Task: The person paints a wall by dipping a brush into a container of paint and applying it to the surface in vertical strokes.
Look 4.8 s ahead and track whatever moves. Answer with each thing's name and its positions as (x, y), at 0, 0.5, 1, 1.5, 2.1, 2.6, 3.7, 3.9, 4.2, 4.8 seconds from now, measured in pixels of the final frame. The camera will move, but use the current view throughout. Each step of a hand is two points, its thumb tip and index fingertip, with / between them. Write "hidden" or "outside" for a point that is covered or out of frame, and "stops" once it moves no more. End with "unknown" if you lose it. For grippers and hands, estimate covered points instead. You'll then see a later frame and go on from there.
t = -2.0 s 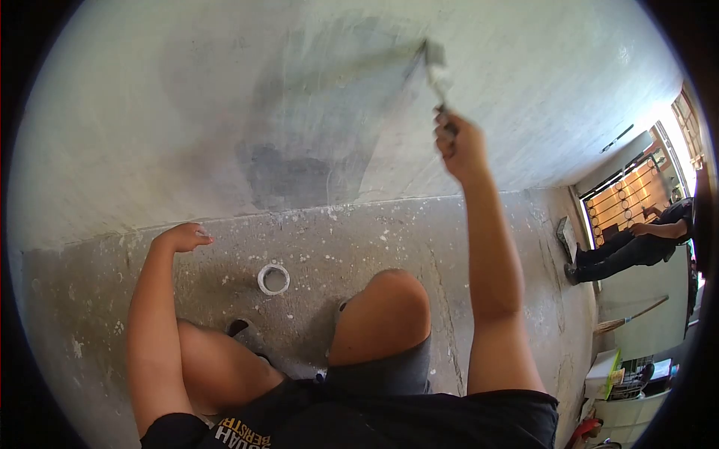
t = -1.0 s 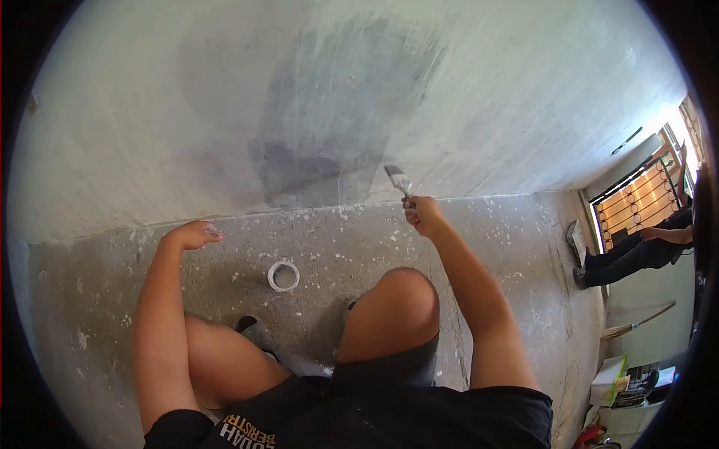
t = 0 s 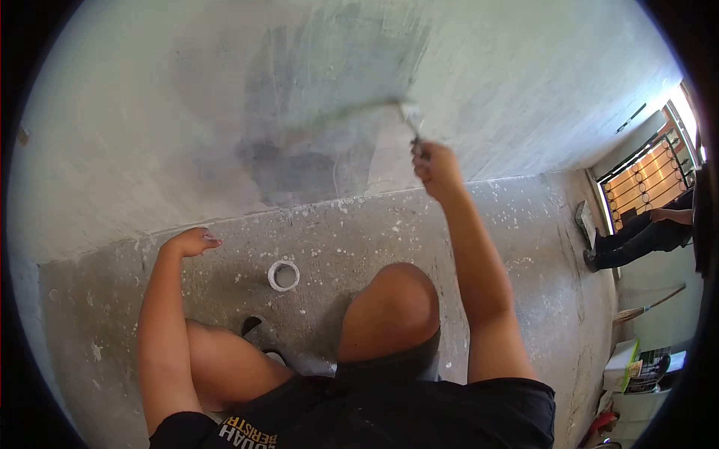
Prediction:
paintbrush: (415, 128) (385, 197) (401, 147) (422, 134) (391, 166) (304, 227) (282, 272) (282, 269) (293, 259) (290, 256)
left hand: (221, 245)/(212, 241) (226, 242)/(218, 238) (226, 242)/(218, 238) (228, 236)/(220, 233) (233, 229)/(222, 227) (223, 231)/(212, 234) unknown
right hand: (421, 143)/(413, 145) (386, 203)/(382, 207) (406, 166)/(397, 169) (423, 157)/(414, 159) (396, 178)/(389, 180) (320, 221)/(325, 221) (295, 270)/(296, 268) (295, 261)/(298, 260) (304, 252)/(312, 249) (306, 245)/(310, 246)

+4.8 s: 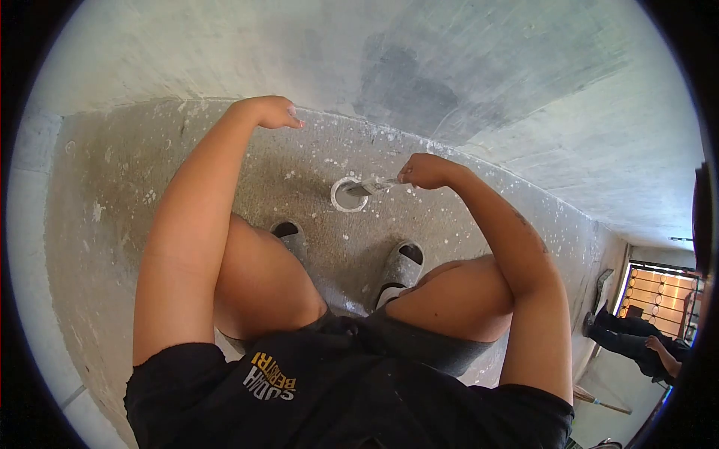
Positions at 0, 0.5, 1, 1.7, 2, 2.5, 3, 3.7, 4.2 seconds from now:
paintbrush: (380, 184) (383, 186) (397, 169) (410, 168) (409, 169) (412, 172) (414, 176) (395, 176) (370, 190)
left hand: (301, 128)/(288, 114) (299, 128)/(288, 115) (317, 135)/(308, 119) (370, 179)/(381, 148) (366, 180)/(382, 149) (371, 183)/(390, 152) (382, 178)/(391, 159) (347, 166)/(347, 143) (302, 157)/(302, 138)
right hand: (405, 181)/(405, 183) (412, 188)/(405, 176) (432, 177)/(421, 162) (450, 181)/(438, 163) (450, 181)/(437, 164) (451, 182)/(439, 165) (453, 183)/(438, 167) (427, 182)/(418, 169) (393, 193)/(388, 184)

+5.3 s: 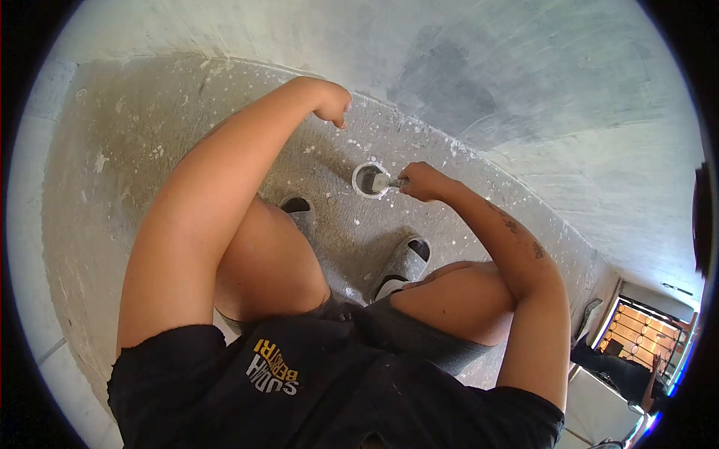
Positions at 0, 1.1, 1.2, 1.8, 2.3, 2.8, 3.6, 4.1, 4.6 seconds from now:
paintbrush: (386, 182) (385, 182) (385, 183) (374, 178) (376, 180) (413, 165) (428, 160) (421, 163) (434, 159)
left hand: (339, 130)/(340, 111) (340, 129)/(341, 108) (340, 129)/(341, 108) (341, 129)/(343, 109) (345, 126)/(346, 108) (359, 122)/(359, 111) (384, 105)/(379, 88) (383, 105)/(373, 92) (369, 116)/(361, 97)
right hand: (404, 189)/(403, 184) (399, 190)/(397, 181) (398, 190)/(395, 180) (392, 192)/(391, 192) (390, 189)/(388, 188) (440, 163)/(437, 158) (458, 131)/(449, 137) (433, 145)/(433, 147) (436, 158)/(440, 149)

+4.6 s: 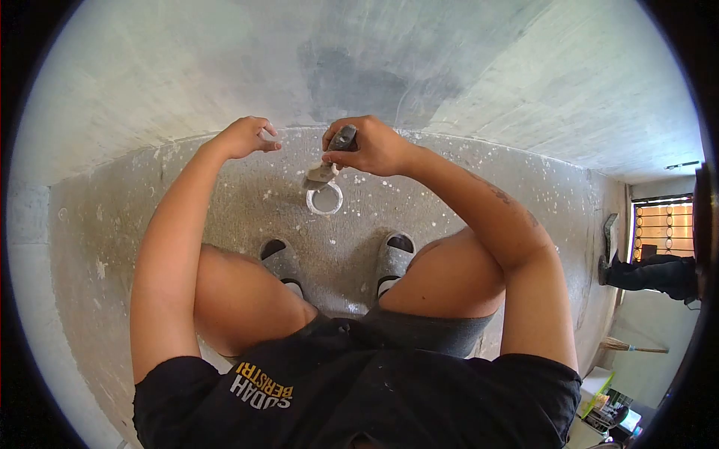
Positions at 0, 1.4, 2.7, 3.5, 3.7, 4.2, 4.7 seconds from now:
paintbrush: (331, 161) (329, 167) (330, 167) (497, 106) (551, 108) (568, 75) hidden
left hand: (280, 148)/(271, 135) (315, 182)/(318, 165) (317, 183)/(320, 168) (272, 176)/(263, 163) (284, 171)/(276, 156) stops
right hand: (331, 158)/(334, 149) (328, 166)/(335, 151) (320, 194)/(329, 179) (484, 99)/(481, 93) (548, 94)/(547, 91) (565, 56)/(568, 57) unknown

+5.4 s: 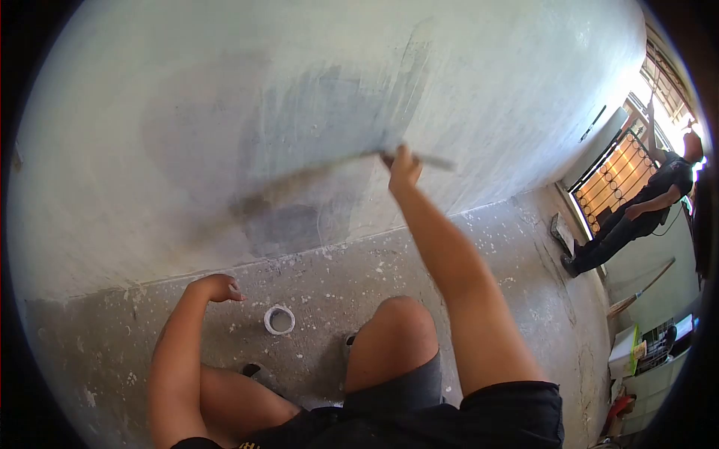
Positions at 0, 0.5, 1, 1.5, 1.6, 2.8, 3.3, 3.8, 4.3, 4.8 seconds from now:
paintbrush: (413, 158) (423, 103) (440, 60) (391, 159) (404, 137) (413, 184) (393, 196) (397, 191) (407, 170) (396, 176)
right hand: (405, 143)/(402, 148) (416, 90)/(416, 86) (433, 44)/(430, 43) (381, 144)/(386, 144) (392, 119)/(395, 120) (416, 180)/(418, 175) (392, 188)/(392, 182) (397, 185)/(394, 180) (411, 168)/(409, 159) (394, 173)/(392, 167)

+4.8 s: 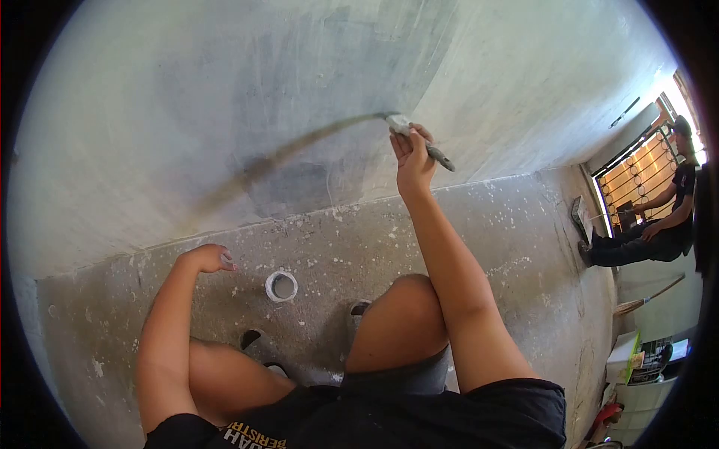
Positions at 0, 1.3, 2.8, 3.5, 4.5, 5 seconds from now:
paintbrush: (416, 137) (410, 160) (425, 169) (445, 147) (423, 179) (408, 234)
left hand: (236, 272)/(227, 260) (235, 271)/(227, 260) (234, 273)/(225, 261) (233, 273)/(225, 259) (241, 264)/(233, 253) (275, 246)/(269, 234)
right hand: (413, 133)/(411, 126) (416, 155)/(408, 152) (429, 164)/(425, 160) (454, 152)/(450, 141) (422, 178)/(415, 174) (406, 239)/(407, 235)

